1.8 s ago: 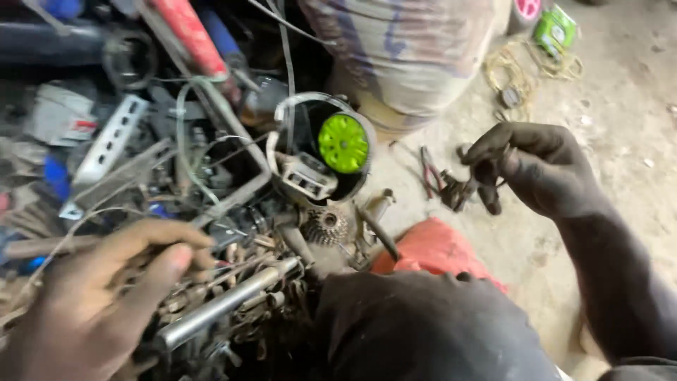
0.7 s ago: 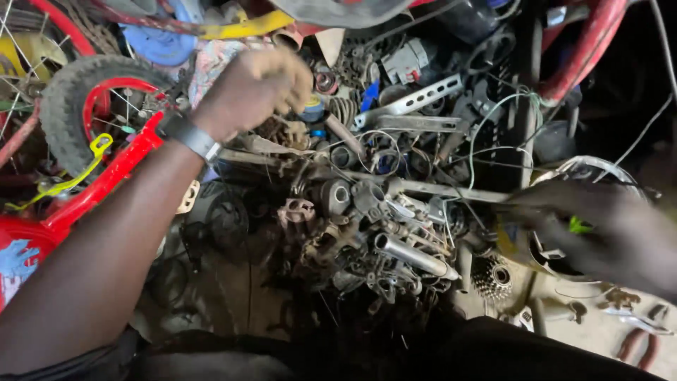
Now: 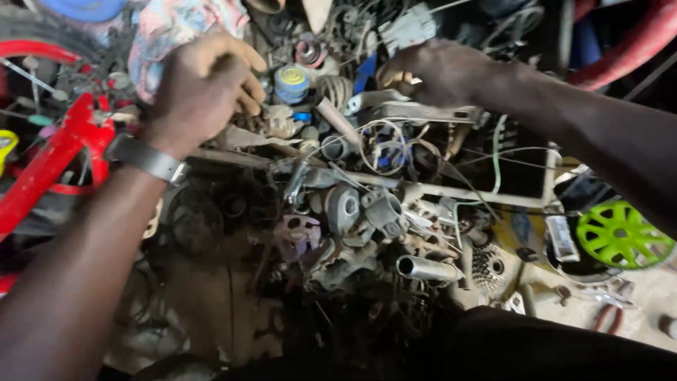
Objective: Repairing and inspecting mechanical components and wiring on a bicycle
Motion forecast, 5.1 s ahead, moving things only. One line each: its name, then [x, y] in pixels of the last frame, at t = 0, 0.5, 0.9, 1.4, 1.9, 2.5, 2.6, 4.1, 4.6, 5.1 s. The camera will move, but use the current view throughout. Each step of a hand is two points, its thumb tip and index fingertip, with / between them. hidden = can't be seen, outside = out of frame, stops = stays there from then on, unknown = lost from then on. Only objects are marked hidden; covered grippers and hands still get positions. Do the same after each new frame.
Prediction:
blue plastic arrow-shaped piece: [366, 72] [366, 72] [366, 72] [370, 97] [351, 126] [382, 104] stops
perforated silver metal bracket: [376, 98] [376, 98] [376, 98] [393, 106] [426, 59] stops
left hand: [241, 70]/[261, 72] [283, 66]/[274, 72] [283, 96]/[275, 67] [300, 104]/[281, 64] [300, 105]/[275, 70] [301, 103]/[290, 69] [301, 102]/[290, 69] [264, 54]/[264, 56] [301, 59]/[286, 62] [230, 50]/[234, 47]
right hand: [396, 86]/[380, 84] [361, 75]/[352, 59] [355, 50]/[361, 33] [362, 64]/[358, 47] [375, 124]/[363, 97] [348, 65]/[349, 44] [310, 58]/[303, 37] [389, 83]/[394, 93] [389, 58]/[405, 60] [351, 79]/[342, 77]

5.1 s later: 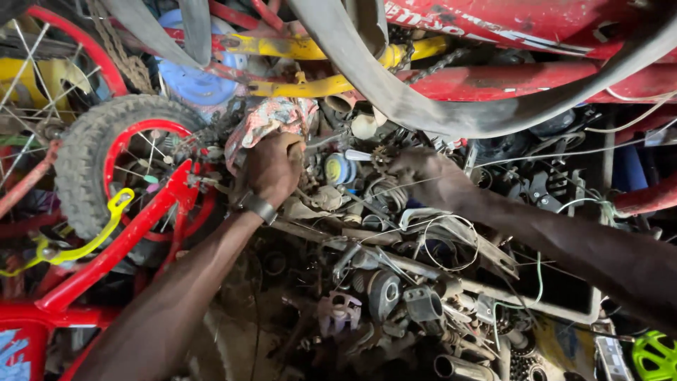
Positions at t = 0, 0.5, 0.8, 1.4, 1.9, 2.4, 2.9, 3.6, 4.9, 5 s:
round blue part with yellow spiral top: [338, 168] [338, 168] [338, 168] [338, 168] [342, 171] [345, 174] [330, 146] [329, 151] hidden hidden
left hand: [299, 145]/[303, 142] [303, 157]/[307, 166] [287, 167]/[279, 172] [360, 154]/[353, 145] [364, 154]/[351, 157] [340, 160]/[331, 162] [339, 161]/[322, 148] [332, 155]/[320, 131] [325, 151]/[325, 145] [328, 151]/[329, 146]
right hand: [397, 178]/[389, 175] [381, 167]/[366, 159] [409, 150]/[402, 136] [387, 220]/[366, 200] [394, 234]/[380, 205] [401, 239]/[387, 212] [395, 237]/[388, 213] [396, 237]/[387, 210] [435, 190]/[413, 191] [432, 191]/[415, 197]

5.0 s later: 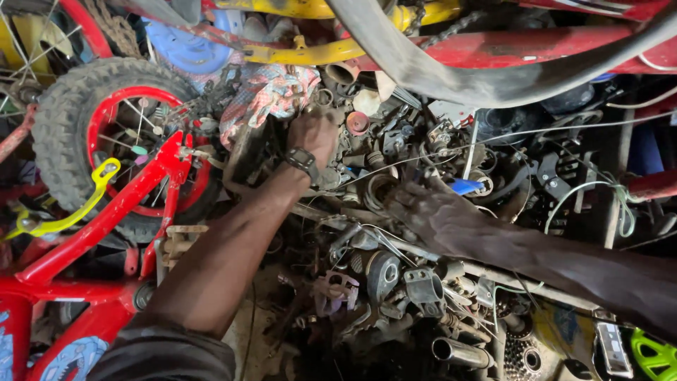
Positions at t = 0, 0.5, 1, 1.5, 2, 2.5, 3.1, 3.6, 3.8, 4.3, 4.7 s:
white plastic box: [453, 113] [453, 113] [453, 113] [453, 113] [453, 113] [453, 113] [453, 113] [453, 113] [453, 113] [453, 113] [380, 137]
shiny curved metal plate: hidden hidden hidden hidden hidden [367, 133] [343, 128] [340, 131] [338, 142] hidden hidden
left hand: [325, 129]/[326, 124] [377, 157]/[376, 141] [372, 149]/[360, 146] [405, 149]/[387, 126] [359, 150]/[357, 153] [349, 137]/[350, 130] [330, 144]/[337, 117] [321, 138]/[328, 122] [317, 146]/[319, 132] [331, 144]/[333, 118] [379, 155]/[374, 121]
right hand: [434, 175]/[415, 181] [439, 178]/[419, 185] [459, 165]/[461, 174] [443, 251]/[440, 213] [448, 234]/[438, 209] [451, 184]/[421, 155] [407, 169]/[383, 140] [472, 124]/[475, 112] [451, 115]/[462, 115] [392, 168]/[396, 169] [440, 145]/[443, 131]

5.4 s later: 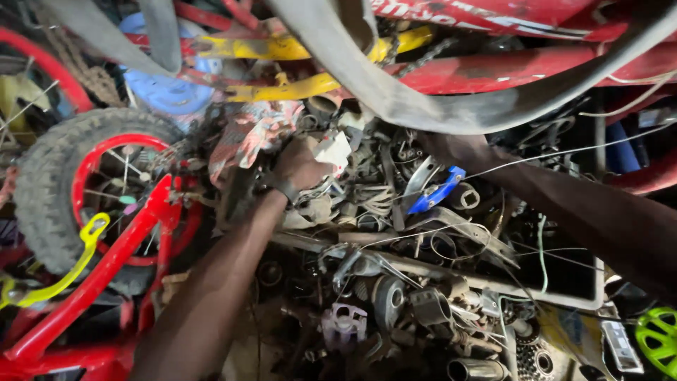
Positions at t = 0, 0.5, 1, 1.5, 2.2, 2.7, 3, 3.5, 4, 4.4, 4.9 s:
white plastic box: [333, 153] [306, 175] [314, 172] [314, 172] [314, 172] hidden hidden hidden hidden hidden hidden
left hand: [339, 171]/[324, 150] [295, 178]/[272, 175] [423, 172]/[424, 141] [434, 187]/[438, 181] [271, 169]/[264, 182] [319, 185]/[290, 183] [323, 169]/[289, 167] [327, 152]/[290, 145] [313, 156]/[292, 164] [311, 150]/[294, 164] [318, 154]/[297, 165]
right hand: [400, 129]/[408, 133] [442, 157]/[430, 144] [455, 186]/[449, 182] [448, 155]/[460, 146] [432, 123]/[435, 135] [350, 205]/[351, 198] [407, 192]/[410, 186] [426, 145]/[433, 136] [424, 158]/[426, 147] [451, 174]/[449, 166] [449, 181]/[447, 174]

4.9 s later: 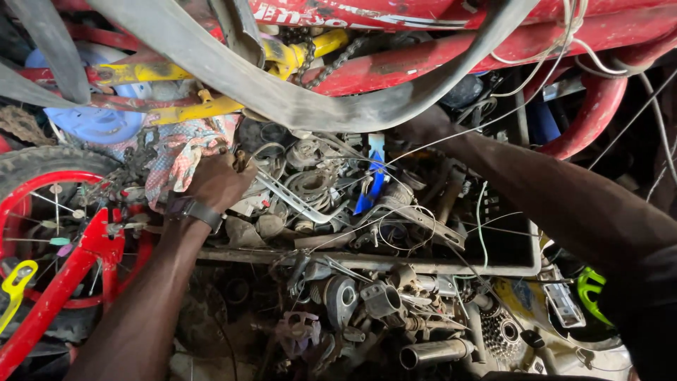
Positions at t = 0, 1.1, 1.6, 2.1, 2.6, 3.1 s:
blue plastic arrow-shaped piece: [371, 178] [315, 200] [315, 229] stops
right hand: [393, 172]/[392, 166] [352, 187]/[339, 180] [361, 135]/[359, 145] [343, 163]/[348, 148] [351, 168]/[353, 160] [353, 151]/[354, 142]

